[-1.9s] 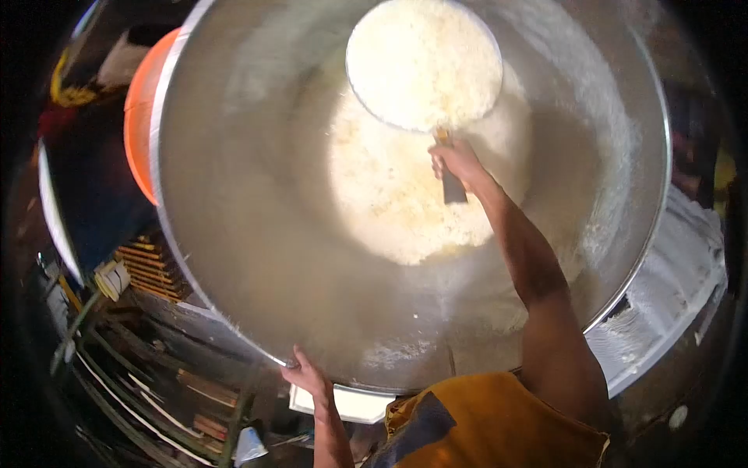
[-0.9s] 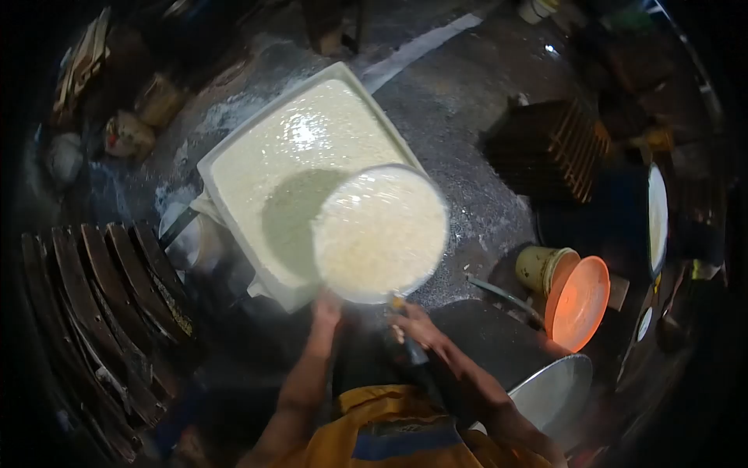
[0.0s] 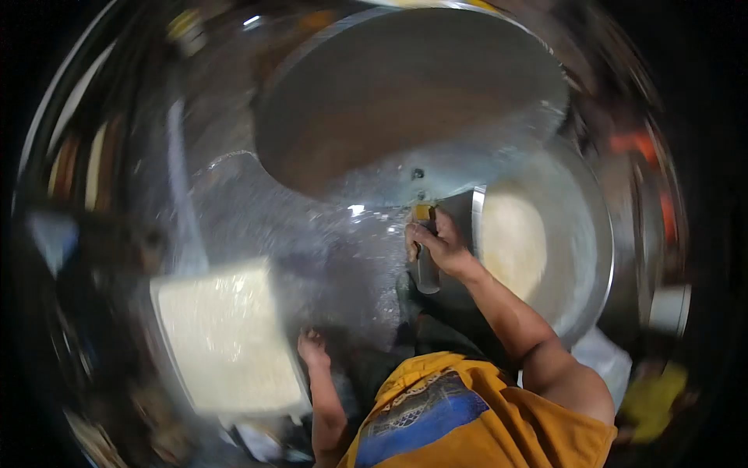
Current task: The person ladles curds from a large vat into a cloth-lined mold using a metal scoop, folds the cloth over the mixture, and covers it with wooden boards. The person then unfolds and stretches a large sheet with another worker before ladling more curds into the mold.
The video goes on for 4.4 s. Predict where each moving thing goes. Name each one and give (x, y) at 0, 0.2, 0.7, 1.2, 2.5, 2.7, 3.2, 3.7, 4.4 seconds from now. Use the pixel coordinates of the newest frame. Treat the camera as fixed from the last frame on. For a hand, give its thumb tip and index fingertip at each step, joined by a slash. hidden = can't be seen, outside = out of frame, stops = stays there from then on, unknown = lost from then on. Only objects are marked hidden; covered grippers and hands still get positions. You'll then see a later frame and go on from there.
large metal scoop: (411, 108) (543, 179) (542, 271) (525, 207) (354, 285) (327, 308) (342, 111) (601, 152) (535, 160)
left hand: (302, 329)/(307, 327) (388, 249)/(381, 248) (483, 203)/(469, 198) (484, 203)/(471, 198) (411, 306)/(410, 293) (410, 300)/(414, 295) (396, 309)/(407, 296) (538, 132)/(527, 136) (558, 134)/(547, 127)
right hand: (412, 227)/(411, 224) (520, 235)/(519, 236) (517, 263)/(518, 265) (510, 228)/(512, 230) (428, 296)/(433, 296) (394, 310)/(400, 308) (439, 157)/(437, 148) (591, 176)/(589, 180) (541, 188)/(539, 192)

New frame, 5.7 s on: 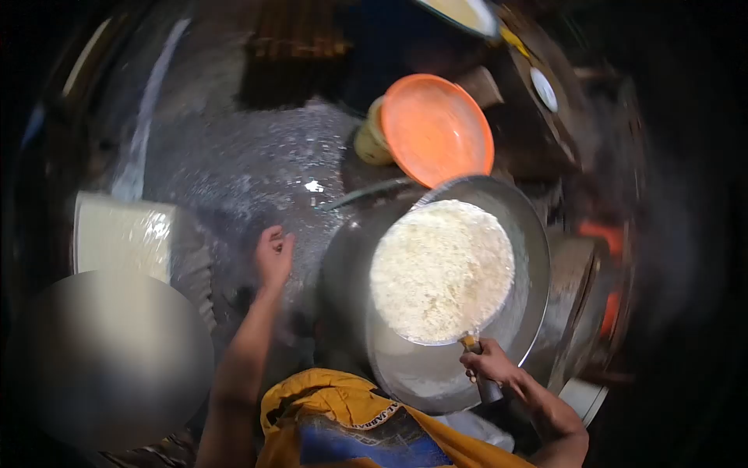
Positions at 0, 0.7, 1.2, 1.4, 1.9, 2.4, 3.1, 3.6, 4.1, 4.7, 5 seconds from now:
large metal scoop: (442, 273) (244, 269) (204, 279) (206, 247) (591, 123) (511, 335) (552, 260) (509, 219) (232, 270) (388, 82) (504, 177)
left hand: (290, 236)/(280, 228) (230, 389)/(230, 385) (217, 397)/(214, 395) (219, 397)/(215, 394) (210, 373)/(205, 383) (485, 271)/(479, 251) (491, 307)/(478, 296) outside outside outside unknown
right hand: (465, 359)/(466, 358) (282, 375)/(287, 373) (236, 339)/(241, 338) (239, 304)/(243, 300) (611, 244)/(608, 226) (510, 333)/(502, 337) (562, 300)/(560, 302) (580, 317)/(581, 318) (302, 357)/(310, 362) (509, 217)/(516, 189) (594, 229)/(601, 219)

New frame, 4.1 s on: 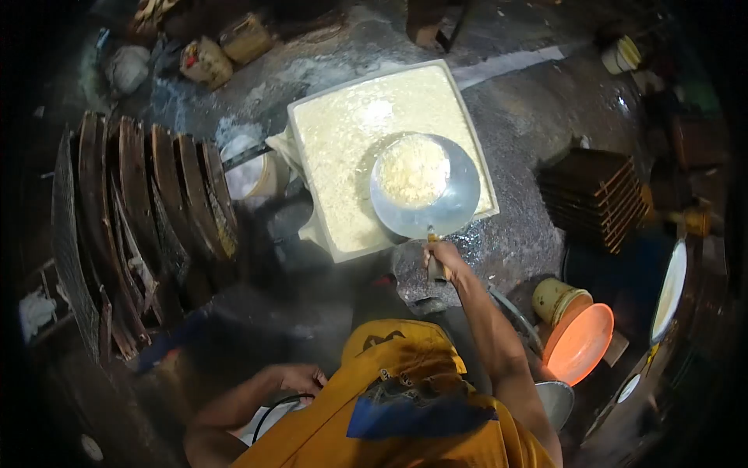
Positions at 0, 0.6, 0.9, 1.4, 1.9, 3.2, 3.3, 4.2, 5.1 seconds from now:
large metal scoop: (424, 186) (561, 212) (553, 310) (532, 349) stops
left hand: (324, 400)/(328, 401) (351, 399)/(340, 393) unknown
right hand: (425, 245)/(427, 250) (541, 292)/(552, 287) (558, 368)/(566, 367) (543, 394)/(553, 389) (547, 390)/(552, 385) (533, 349)/(543, 342) (500, 323)/(507, 313) (479, 223)/(477, 222) (410, 238)/(394, 234)

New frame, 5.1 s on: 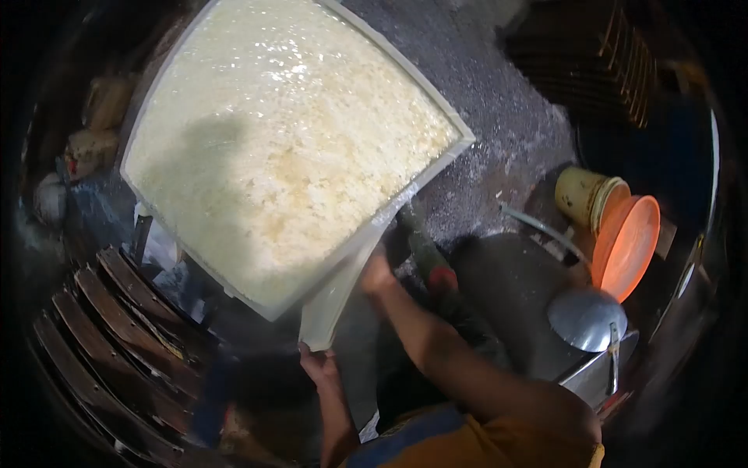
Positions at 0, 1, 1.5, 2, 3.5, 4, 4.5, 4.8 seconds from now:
cream mold-lining cloth: (292, 152) (243, 291) (288, 149) (286, 143) (230, 122) (280, 136) (228, 104) (212, 125)
left hand: (296, 342)/(305, 332) (180, 438)/(178, 426) (131, 260)/(131, 258) (153, 219)/(160, 225) (150, 290)/(149, 289) (117, 156)/(123, 156) (38, 212)/(40, 215) (99, 294)/(92, 289)

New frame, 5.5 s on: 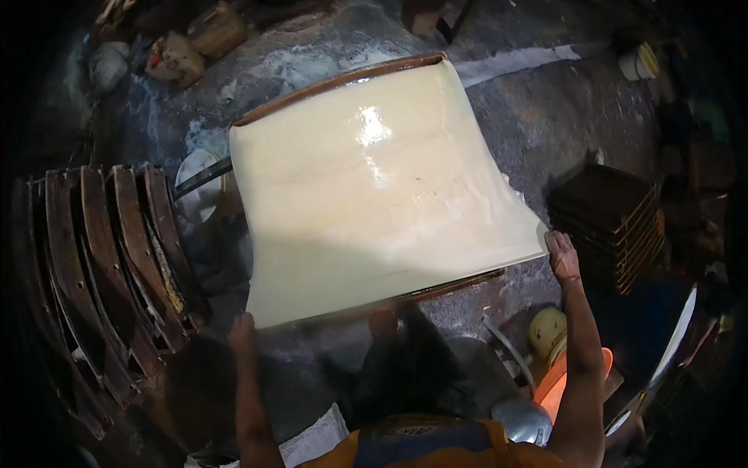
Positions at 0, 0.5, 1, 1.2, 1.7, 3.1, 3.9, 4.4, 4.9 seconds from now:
cream mold-lining cloth: (374, 197) (375, 191) (359, 173) (359, 173) (359, 173) (359, 173) (310, 259) (319, 262) (318, 227)
square woven mesh mat: hidden hidden (38, 319) (38, 319) hidden (203, 252) (198, 260) stops
left hand: (249, 321)/(250, 319) (272, 318)/(270, 311) (291, 354)/(279, 345) (182, 407)/(175, 398) unknown
right hand: (552, 247)/(546, 236) (517, 251)/(516, 247) (493, 305)/(502, 291) (489, 332)/(495, 320) (306, 391)/(299, 368) (250, 375)/(265, 359) (352, 291)/(341, 285) (218, 435)/(211, 416) (157, 380)/(141, 356)

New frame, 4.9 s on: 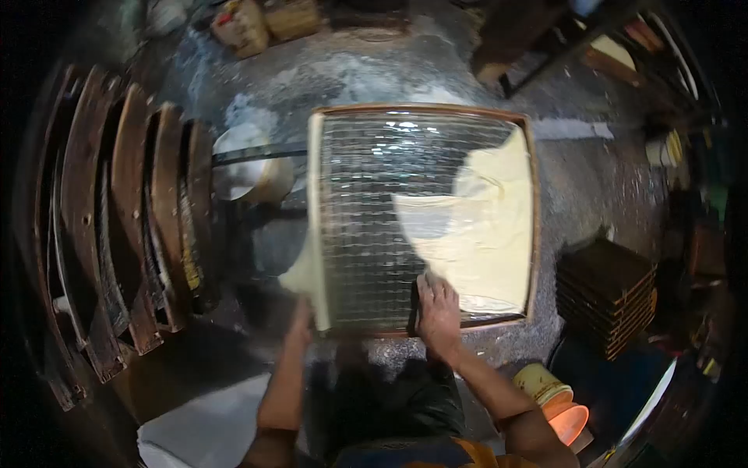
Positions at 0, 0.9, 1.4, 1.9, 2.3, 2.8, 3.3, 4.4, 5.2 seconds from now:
cream mold-lining cloth: (473, 228) (316, 248) (420, 224) (422, 224) (417, 220) (417, 220) (417, 220) hidden hidden
square wooden board with battens: hidden hidden hidden hidden hidden hidden (30, 261) (359, 195) (348, 192)
left hand: (307, 291)/(315, 301) (288, 291)/(271, 280) (436, 294)/(411, 287) (452, 237)/(443, 209) (443, 332)/(432, 308) (109, 458)/(91, 440) unknown
right hand: (426, 304)/(424, 278) (280, 188)/(287, 184) (554, 267)/(556, 262) (486, 387)/(491, 386) (511, 356)/(518, 352) unknown

